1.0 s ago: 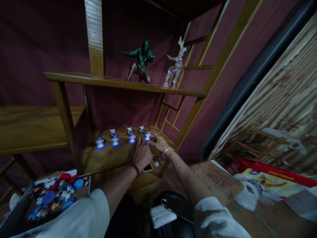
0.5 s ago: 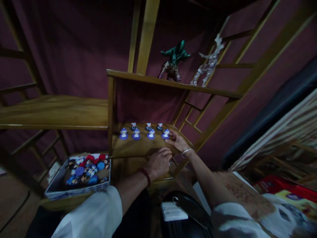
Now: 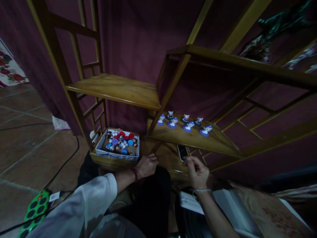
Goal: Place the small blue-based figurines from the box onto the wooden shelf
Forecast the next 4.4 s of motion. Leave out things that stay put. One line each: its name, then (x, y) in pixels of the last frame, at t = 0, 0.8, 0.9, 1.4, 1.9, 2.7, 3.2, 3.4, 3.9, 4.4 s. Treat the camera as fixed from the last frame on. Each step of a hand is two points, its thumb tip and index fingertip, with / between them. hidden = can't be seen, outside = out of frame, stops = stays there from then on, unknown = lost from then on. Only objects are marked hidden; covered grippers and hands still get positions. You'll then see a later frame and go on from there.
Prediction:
left hand: (152, 164)/(155, 165) (115, 144)/(114, 137) (115, 144)/(116, 138) (114, 143)/(115, 140) (113, 145)/(114, 142) (115, 145)/(115, 142) (116, 145)/(115, 144) (115, 144)/(116, 144) (119, 146)/(120, 149) (119, 147)/(120, 150)
right hand: (188, 158)/(184, 159) (124, 148)/(122, 146) (124, 148)/(122, 146) (124, 148)/(122, 149) (128, 145)/(127, 141) (126, 146)/(123, 146) (127, 147)/(125, 146) (128, 147)/(126, 145) (126, 147)/(123, 145) (126, 145)/(126, 143)

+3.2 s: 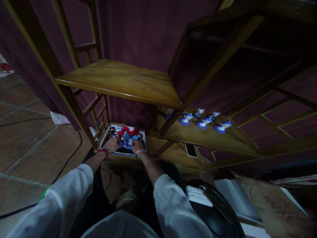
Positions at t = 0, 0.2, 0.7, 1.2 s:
left hand: (120, 143)/(120, 142) (120, 142)/(120, 142) (124, 145)/(125, 147) (125, 146)/(126, 148)

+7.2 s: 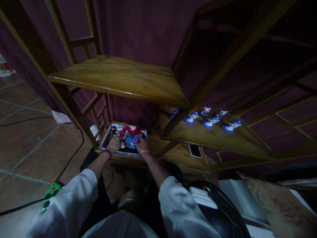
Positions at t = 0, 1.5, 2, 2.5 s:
small figurine with purple base: (136, 139) (141, 137) (141, 136) (144, 136)
left hand: (121, 142)/(124, 141) (129, 140)/(130, 139) unknown
right hand: (138, 141)/(138, 136) (143, 139)/(143, 133) (143, 138)/(144, 132) (145, 138)/(147, 132)

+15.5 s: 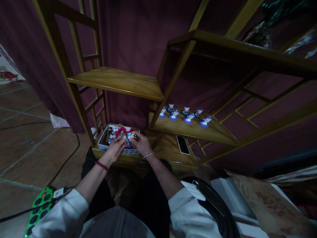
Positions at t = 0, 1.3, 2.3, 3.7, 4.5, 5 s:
black-and-white figurine with light blue base: (131, 137) (129, 139) (128, 140) (129, 143) (131, 138) (133, 137)
left hand: (127, 137)/(128, 136) (126, 143)/(126, 136) (126, 144)/(126, 139) (129, 150)/(128, 142) (130, 145)/(128, 137) (130, 144)/(129, 136)

